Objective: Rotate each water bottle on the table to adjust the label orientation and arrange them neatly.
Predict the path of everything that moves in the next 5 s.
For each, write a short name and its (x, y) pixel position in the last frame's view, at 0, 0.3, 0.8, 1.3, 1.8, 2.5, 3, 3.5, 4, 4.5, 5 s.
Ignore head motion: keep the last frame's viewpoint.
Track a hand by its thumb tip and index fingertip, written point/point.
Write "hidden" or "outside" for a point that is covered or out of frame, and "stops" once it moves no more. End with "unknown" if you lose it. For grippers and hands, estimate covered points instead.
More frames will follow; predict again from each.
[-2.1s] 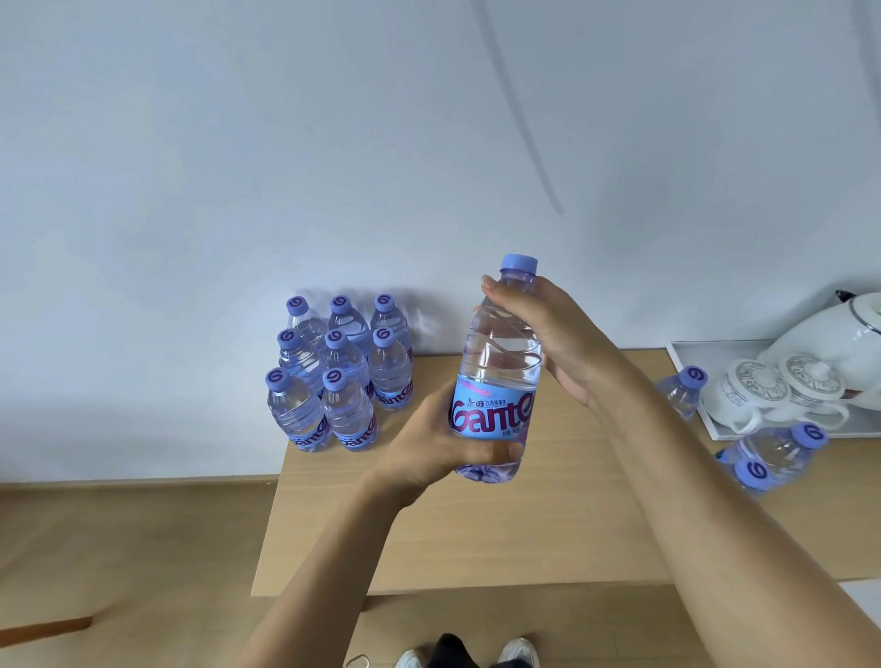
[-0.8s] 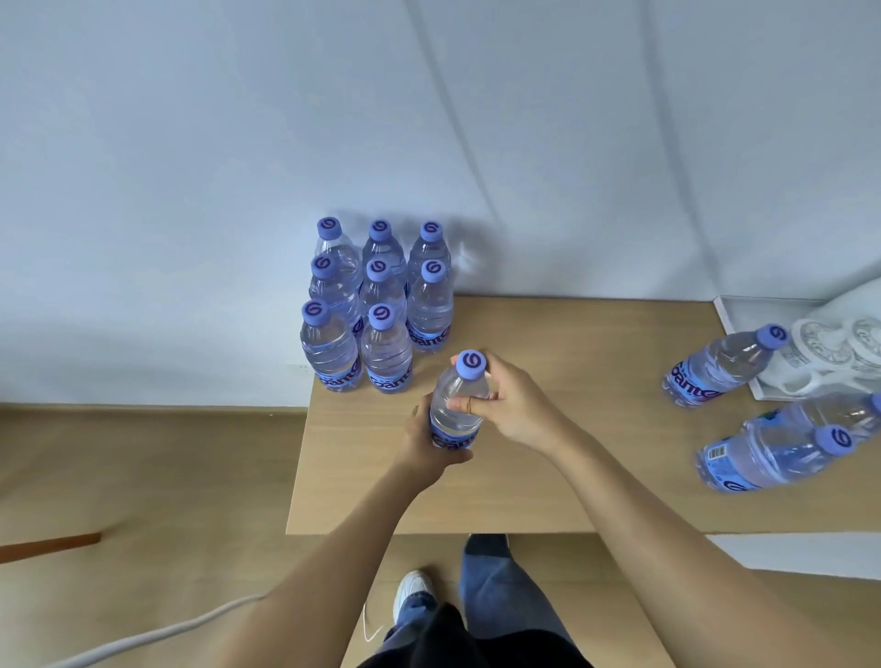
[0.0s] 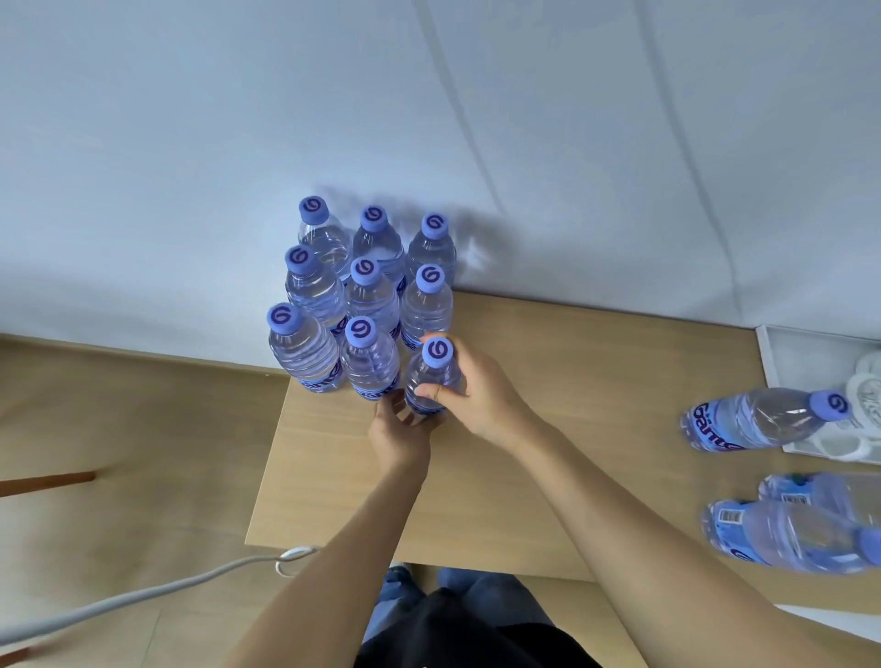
clear water bottle with blue cap and label: (791, 537) (791, 537) (791, 537) (791, 537) (791, 537) (805, 544) (796, 535) (852, 492) (864, 454) outside (867, 420)
left hand: (440, 416)/(410, 392) (435, 405)/(411, 396) (437, 416)/(407, 403) (533, 489)/(513, 442) (741, 591)/(721, 527) (791, 575)/(756, 508) (790, 588)/(762, 509) (878, 604)/(846, 527) outside/(872, 496) outside outside
right hand: (419, 388)/(423, 346) (413, 374)/(423, 328) (417, 383)/(446, 314) (548, 426)/(596, 381) (856, 522)/outside (822, 540)/(849, 505) (825, 519)/(819, 513) outside outside outside outside

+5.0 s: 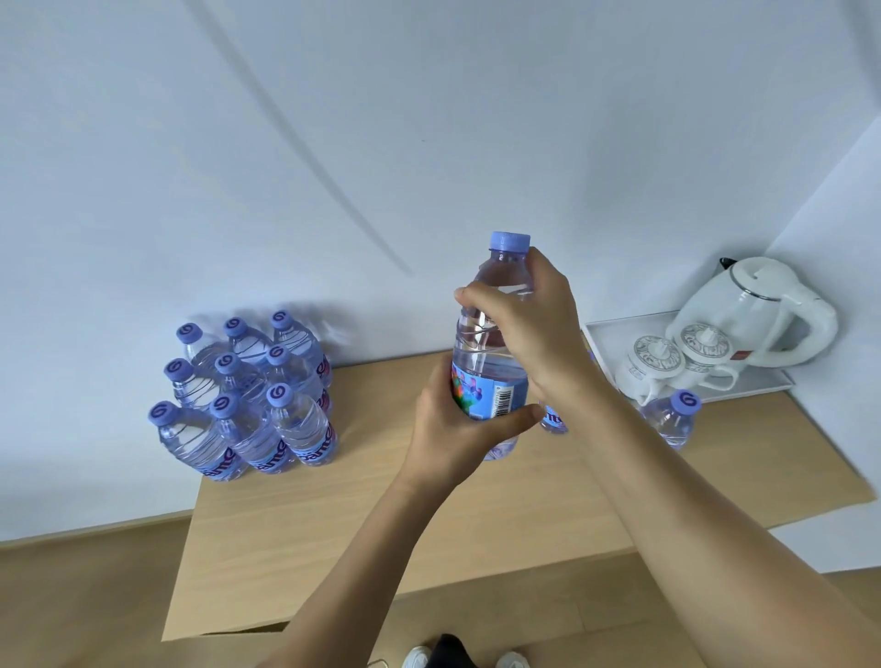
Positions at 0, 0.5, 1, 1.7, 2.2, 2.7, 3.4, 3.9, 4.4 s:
clear water bottle with blue cap and label: (494, 346) (480, 344) (476, 350) (471, 352) (462, 363) (458, 361) (412, 393) (339, 431) (192, 461)
left hand: (539, 413)/(502, 375) (519, 417)/(499, 386) (517, 426)/(492, 387) (521, 429)/(480, 380) (504, 450)/(487, 407) (503, 449)/(462, 403) (469, 492)/(435, 435) (410, 513)/(363, 464) (232, 542)/(225, 479)
right hand: (463, 294)/(481, 284) (447, 285)/(458, 269) (442, 296)/(459, 283) (437, 292)/(452, 281) (434, 291)/(440, 275) (421, 287)/(435, 273) (367, 321)/(373, 306) (284, 348)/(299, 347) (149, 390)/(149, 386)

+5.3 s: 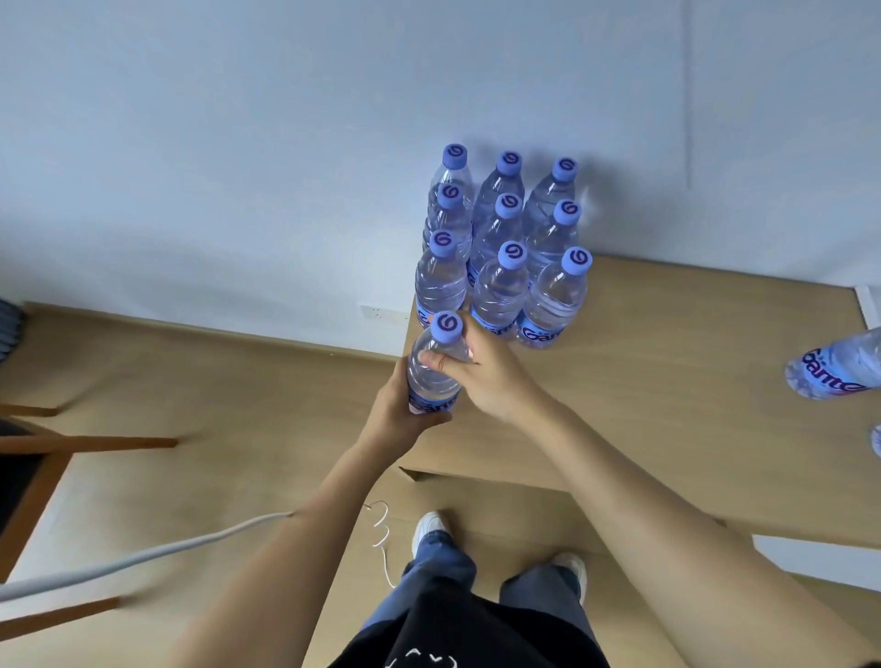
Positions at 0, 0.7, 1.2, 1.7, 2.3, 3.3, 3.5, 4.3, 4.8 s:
clear water bottle with blue cap and label: (436, 366) (434, 336) stops
clear water bottle with blue cap and label: (843, 366) (843, 366) (843, 366) (843, 366) (843, 366) (871, 358) (862, 359) outside outside
left hand: (451, 417)/(433, 358) (447, 374)/(428, 332) (450, 373)/(430, 328) (468, 415)/(434, 380) (714, 433)/(682, 382) (859, 393)/(808, 351) (869, 400)/(817, 354) outside outside
right hand: (422, 349)/(430, 323) (416, 326)/(431, 297) (415, 323)/(428, 292) (468, 344)/(496, 303) (791, 389)/(823, 371) outside outside outside outside

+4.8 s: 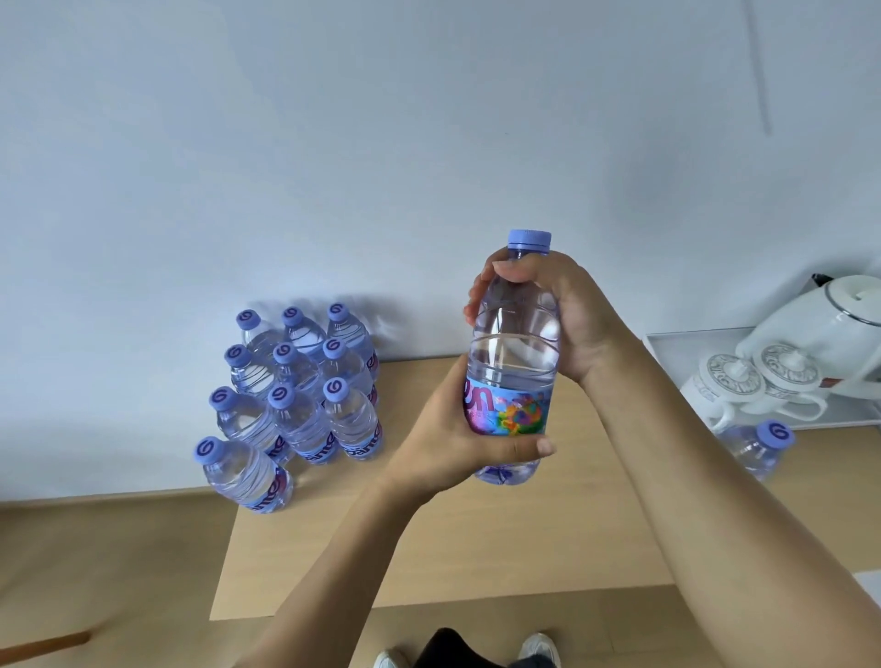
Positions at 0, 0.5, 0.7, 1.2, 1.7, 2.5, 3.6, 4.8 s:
clear water bottle with blue cap and label: (512, 359) (495, 349) (488, 339) (504, 344) (498, 336) (489, 336) (366, 409) (315, 490)
left hand: (546, 447)/(519, 375) (527, 438)/(490, 383) (513, 438)/(492, 403) (524, 446)/(517, 412) (530, 442)/(502, 403) (526, 441)/(487, 381) (383, 499)/(358, 455) (324, 541)/(300, 494)
right hand: (493, 276)/(489, 284) (465, 250)/(470, 266) (473, 233)/(459, 253) (485, 236)/(476, 253) (479, 217)/(477, 250) (457, 217)/(470, 251) (308, 349)/(317, 359) (259, 489)/(264, 465)

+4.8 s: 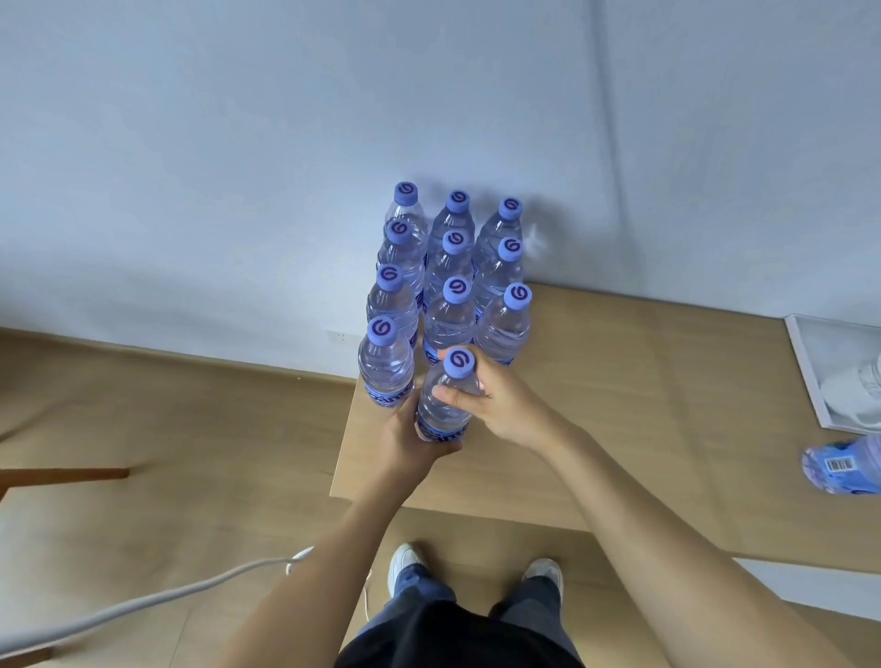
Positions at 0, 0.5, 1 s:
clear water bottle with blue cap and label: (447, 395) (445, 390) (448, 375)
left hand: (464, 448)/(443, 396) (460, 432)/(428, 392) (463, 412)/(430, 384)
right hand: (434, 384)/(435, 360) (431, 389)/(435, 353) (435, 378)/(442, 338)

